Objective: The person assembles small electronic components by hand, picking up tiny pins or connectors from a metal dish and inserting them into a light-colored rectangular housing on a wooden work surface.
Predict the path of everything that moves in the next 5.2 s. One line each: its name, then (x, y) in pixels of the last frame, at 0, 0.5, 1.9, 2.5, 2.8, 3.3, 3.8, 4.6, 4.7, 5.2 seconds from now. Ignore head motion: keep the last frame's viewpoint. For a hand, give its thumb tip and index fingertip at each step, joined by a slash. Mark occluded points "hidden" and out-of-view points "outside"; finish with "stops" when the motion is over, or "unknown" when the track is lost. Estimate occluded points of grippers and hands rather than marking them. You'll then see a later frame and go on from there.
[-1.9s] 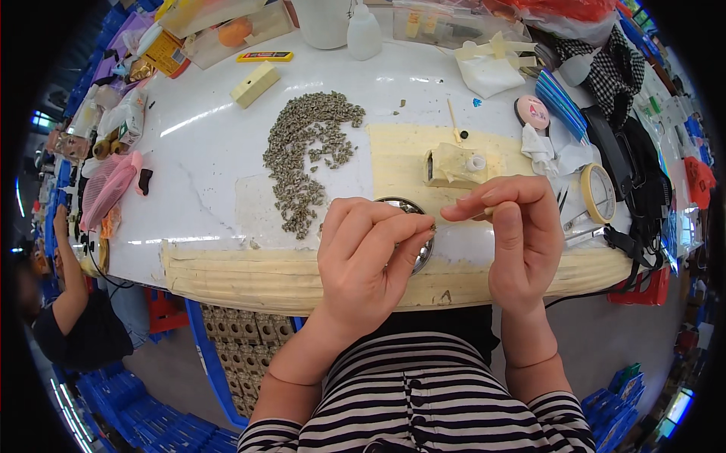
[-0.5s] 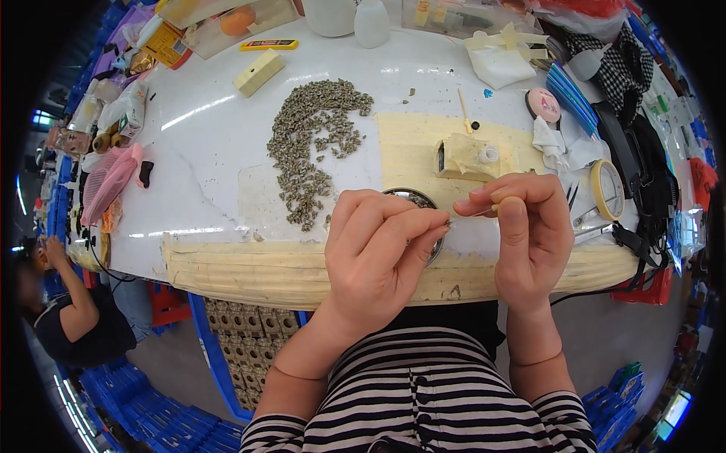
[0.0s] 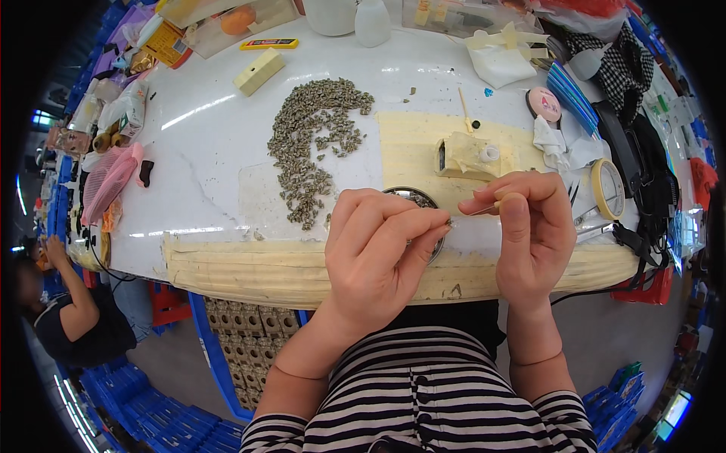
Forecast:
tiny gray metal component: (450, 223) hidden (440, 217) (439, 216) (455, 229) (440, 217) (440, 216) (437, 216) (433, 216) (438, 219)
thin wooden-handled applicator needle: (495, 205) (495, 205) (506, 155) stops
right hand: (501, 199)/(498, 191) (499, 197)/(498, 193) (450, 227)/(451, 213) (442, 233)/(445, 203) (445, 243)/(442, 224) (443, 235)/(445, 208) (445, 240)/(448, 213) (445, 238)/(443, 212) stops

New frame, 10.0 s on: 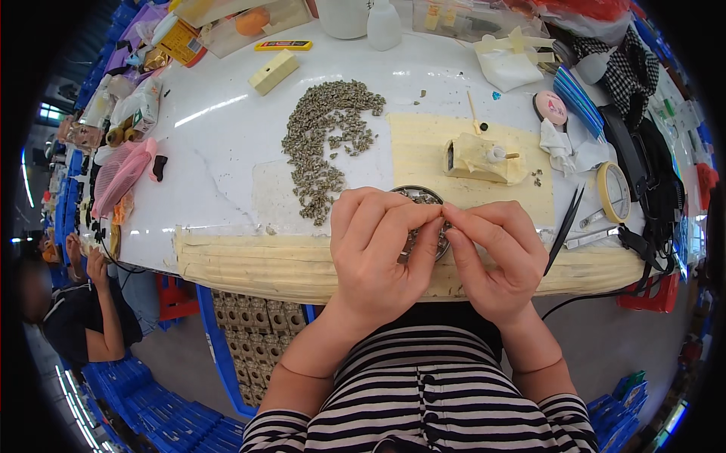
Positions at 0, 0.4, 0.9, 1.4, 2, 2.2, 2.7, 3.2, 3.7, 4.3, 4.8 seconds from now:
tiny gray metal component: (442, 212) (441, 213) (454, 223) (444, 214) (448, 213) (447, 212) (447, 211) (447, 211) (452, 215) (452, 219) (446, 218)
left hand: (423, 217)/(432, 210) (426, 217)/(432, 211) (438, 224)/(441, 216) (429, 218)/(433, 211) (432, 221)/(434, 212) stops

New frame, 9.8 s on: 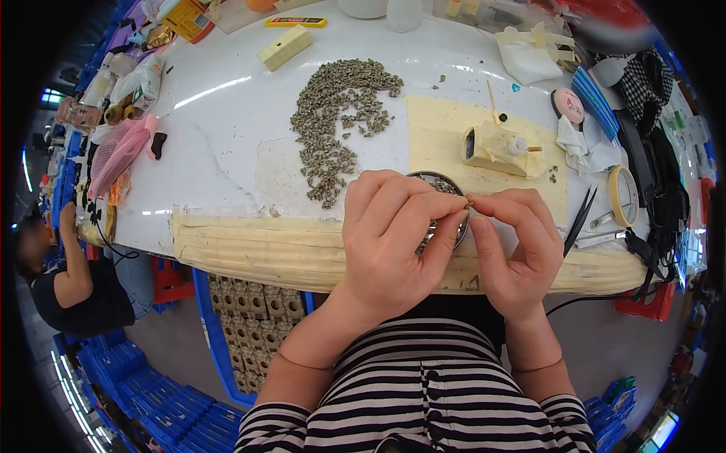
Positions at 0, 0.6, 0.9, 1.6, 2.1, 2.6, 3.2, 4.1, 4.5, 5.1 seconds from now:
tiny gray metal component: (468, 205) (463, 203) (467, 205) (463, 202) (467, 206) (466, 203) (464, 206) (461, 205) (453, 209) (453, 209)
right hand: (466, 221)/(472, 196) (463, 220)/(467, 199) (463, 219)/(468, 197) (466, 221)/(472, 196) (463, 218)/(470, 193) (463, 226)/(470, 194) (461, 220)/(469, 199) (458, 220)/(467, 199) (457, 232)/(462, 209) (455, 231)/(461, 209)

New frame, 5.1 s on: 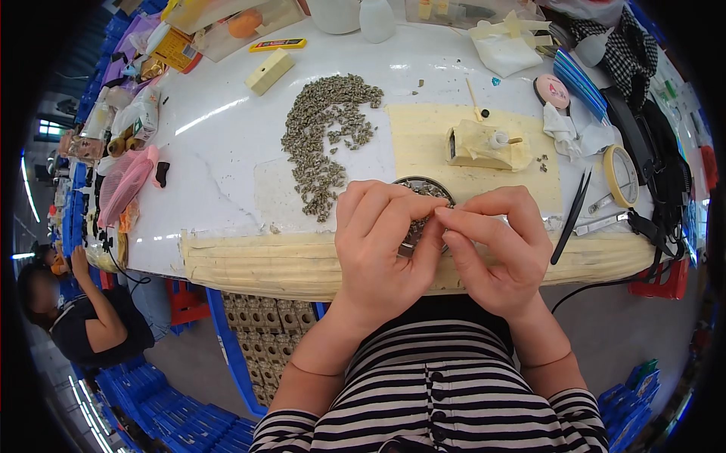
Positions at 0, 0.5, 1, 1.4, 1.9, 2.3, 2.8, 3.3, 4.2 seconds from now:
right hand: (445, 231)/(446, 210) (454, 217)/(455, 197) (457, 216)/(460, 198) (455, 221)/(453, 202) (451, 215)/(453, 200) (451, 226)/(452, 205) (451, 217)/(453, 196) (455, 217)/(457, 194) (455, 213)/(456, 195)

